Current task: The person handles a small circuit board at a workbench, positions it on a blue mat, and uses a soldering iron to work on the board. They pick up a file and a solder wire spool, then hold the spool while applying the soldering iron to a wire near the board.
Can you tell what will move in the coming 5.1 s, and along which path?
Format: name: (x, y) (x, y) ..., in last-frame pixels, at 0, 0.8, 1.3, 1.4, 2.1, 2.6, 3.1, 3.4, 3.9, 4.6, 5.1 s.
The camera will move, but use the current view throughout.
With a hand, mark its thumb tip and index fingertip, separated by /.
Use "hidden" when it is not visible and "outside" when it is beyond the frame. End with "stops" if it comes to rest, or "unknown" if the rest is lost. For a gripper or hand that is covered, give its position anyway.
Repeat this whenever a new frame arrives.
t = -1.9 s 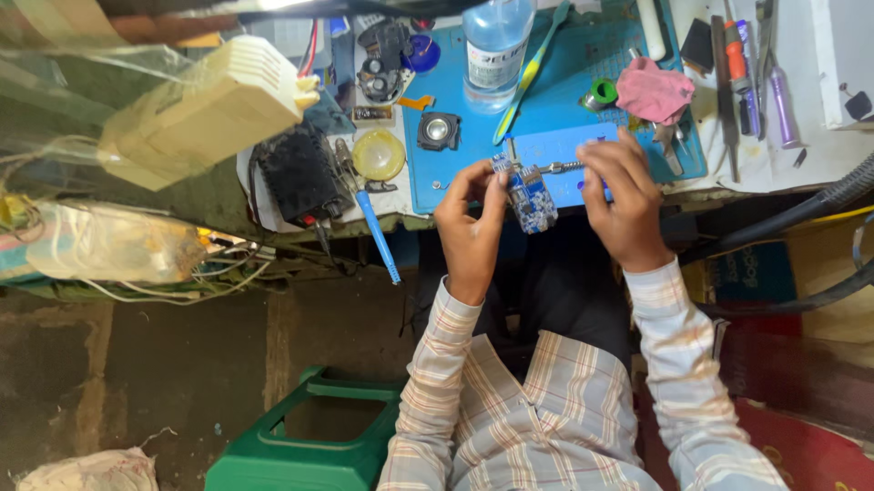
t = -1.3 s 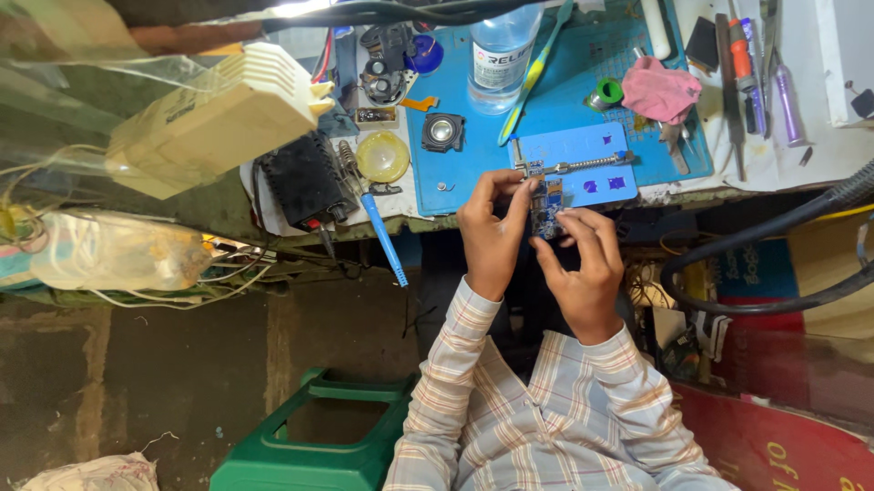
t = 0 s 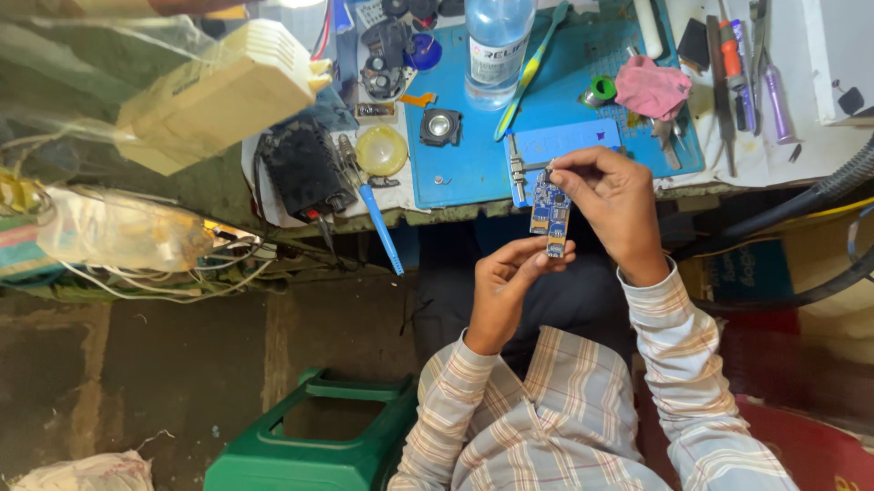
small blue circuit board: (552, 209) (548, 209) (552, 220) (550, 224) (541, 179) (542, 174) (537, 172) (535, 172) (536, 174) stops
left hand: (543, 256)/(555, 237) (541, 254)/(552, 238) (531, 253)/(527, 230) (522, 247)/(522, 228) (519, 183)/(507, 150) (521, 191)/(510, 149) (518, 190)/(513, 144) (541, 214)/(518, 136) (539, 206)/(529, 139) (538, 209)/(528, 139) (533, 228)/(514, 131)
right hand: (558, 176)/(557, 165) (563, 173)/(558, 171) (555, 202)/(543, 201) (554, 207)/(545, 205) (561, 204)/(567, 194) (561, 194)/(566, 193) (553, 192)/(559, 190) (550, 191)/(555, 189) (554, 198)/(553, 193) (610, 154)/(606, 145) (607, 159)/(606, 149)

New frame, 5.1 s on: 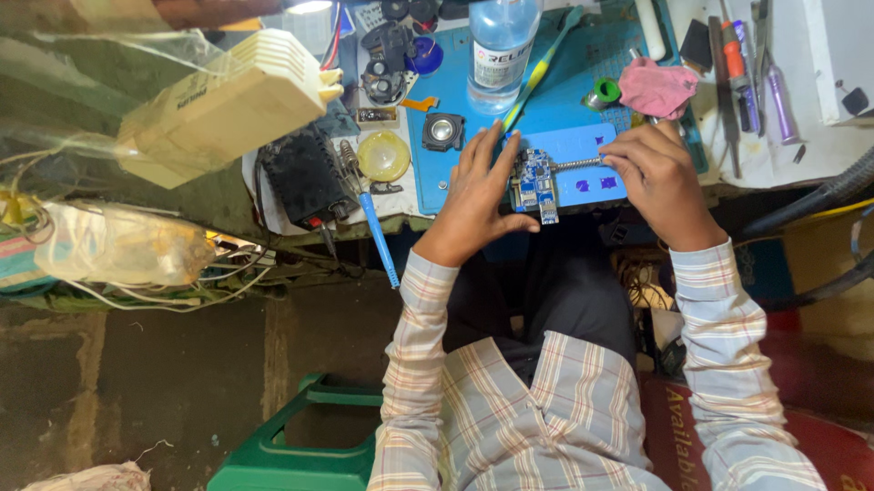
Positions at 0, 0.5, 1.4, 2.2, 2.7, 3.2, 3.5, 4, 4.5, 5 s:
left hand: (535, 231)/(515, 133) (521, 225)/(502, 162) (528, 225)/(506, 162) (529, 222)/(508, 164) (532, 221)/(510, 161) (534, 221)/(511, 163) (529, 216)/(508, 159) (552, 193)/(534, 136) (612, 155)/(615, 134) (593, 163)/(593, 145)
right hand: (609, 160)/(608, 151) (607, 168)/(607, 154) (608, 176)/(608, 158) (586, 176)/(589, 157) (588, 171)/(596, 153) (589, 171)/(599, 152) (598, 169)/(598, 147) (610, 174)/(616, 144) (625, 154)/(624, 134) (610, 165)/(613, 148)

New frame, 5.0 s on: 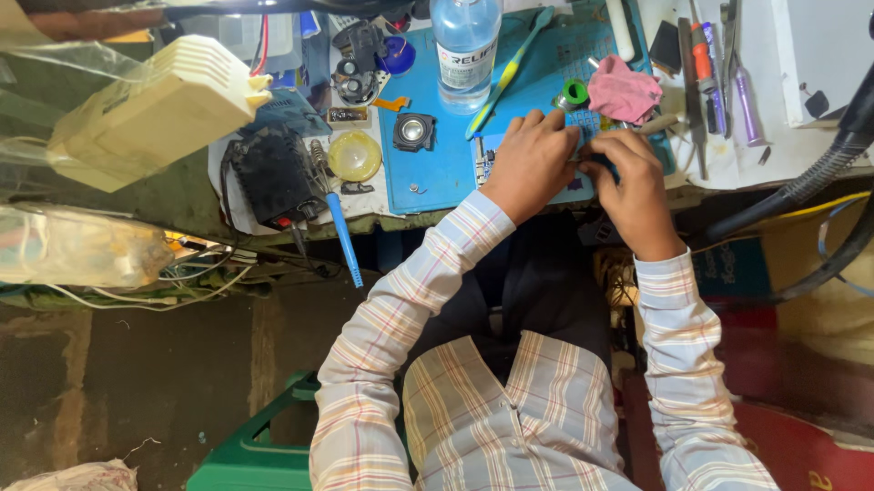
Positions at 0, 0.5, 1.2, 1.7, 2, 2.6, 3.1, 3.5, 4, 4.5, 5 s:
blue circuit board holder with metal screw clamp: (539, 166) (557, 168) (558, 162) (541, 179) (551, 172) (536, 163) (541, 168) stops
left hand: (571, 162)/(571, 144) (552, 175)/(546, 157) (552, 168)/(545, 156) (553, 168)/(551, 148) (555, 166)/(550, 146) (514, 240)/(462, 162) (504, 216)/(476, 171) (505, 216)/(480, 171) stops
right hand: (588, 165)/(590, 148) (584, 168)/(580, 151) (584, 168)/(579, 152) (577, 172)/(559, 157) (576, 164)/(568, 155) (558, 167)/(550, 153) (564, 176)/(557, 156) (563, 179)/(560, 158) (556, 167)/(566, 159) (562, 169)/(566, 160) (573, 177)/(572, 163)

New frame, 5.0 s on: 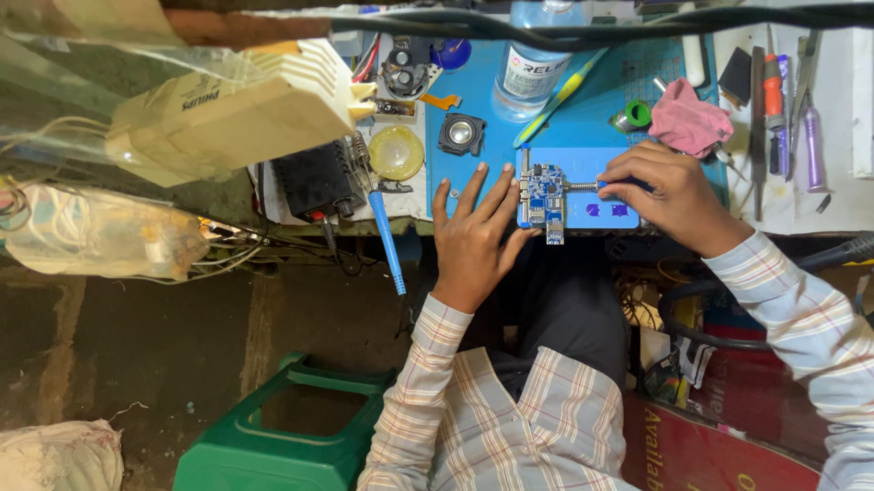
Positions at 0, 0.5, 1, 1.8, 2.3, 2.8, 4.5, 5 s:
left hand: (533, 231)/(515, 185) (529, 231)/(513, 184) (523, 229)/(508, 183) (531, 221)/(513, 172) (535, 224)/(516, 177) (533, 214)/(516, 167) (425, 461)/(425, 438) unknown
right hand: (608, 196)/(609, 183) (591, 196)/(596, 185) (574, 192)/(594, 188) (606, 182)/(594, 167) (613, 193)/(610, 183) (580, 196)/(590, 160) (622, 201)/(582, 156) (621, 202)/(578, 148)

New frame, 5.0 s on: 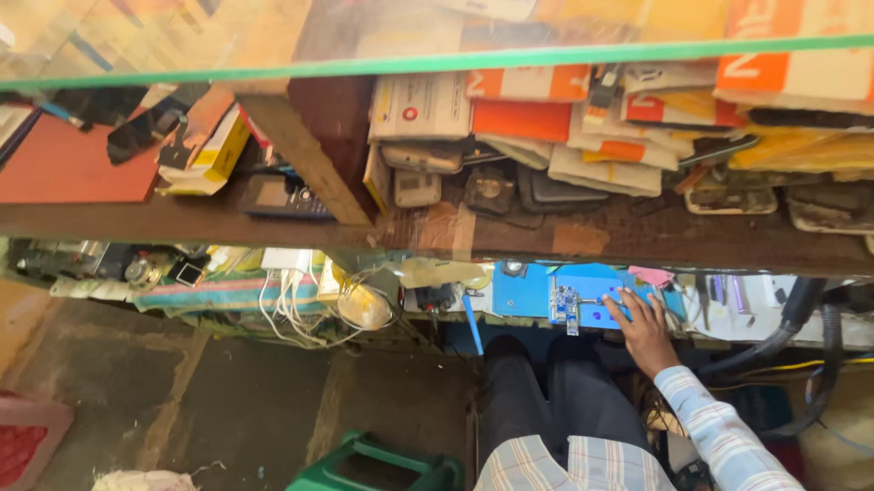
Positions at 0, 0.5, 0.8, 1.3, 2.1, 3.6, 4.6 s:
tiny piece of thin wire: hidden hidden hidden hidden hidden (592, 401) (601, 419)
right hand: (623, 315)/(588, 276) (625, 313)/(590, 276) (627, 318)/(599, 281) (570, 377)/(568, 374) (524, 318)/(529, 314) (602, 404)/(613, 399) (611, 419)/(643, 391)

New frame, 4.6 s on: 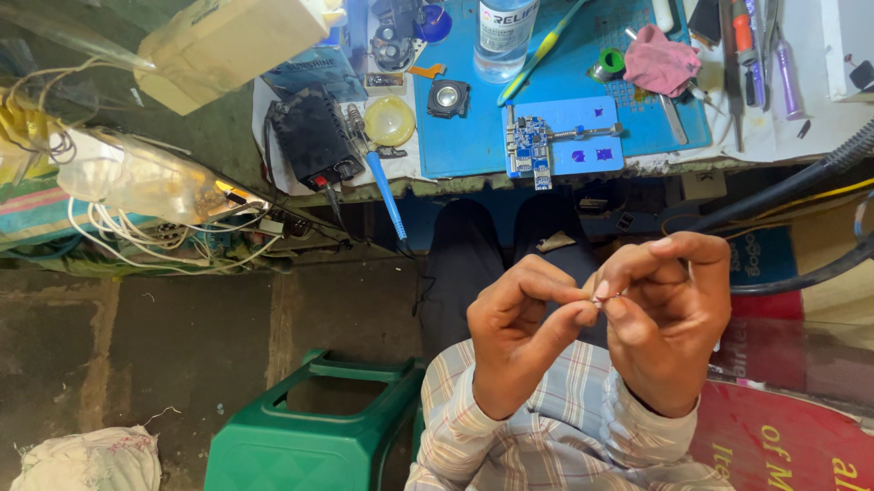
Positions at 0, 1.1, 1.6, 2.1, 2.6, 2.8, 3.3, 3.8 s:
tiny piece of thin wire: (597, 300) (593, 446) hidden hidden hidden hidden hidden (598, 327)
left hand: (582, 308)/(577, 296) (575, 425)/(590, 414) unknown
right hand: (611, 297)/(659, 250) (630, 442)/(692, 450) (644, 463)/(629, 478) outside outside outside (699, 441)/(703, 411) (625, 334)/(630, 315)

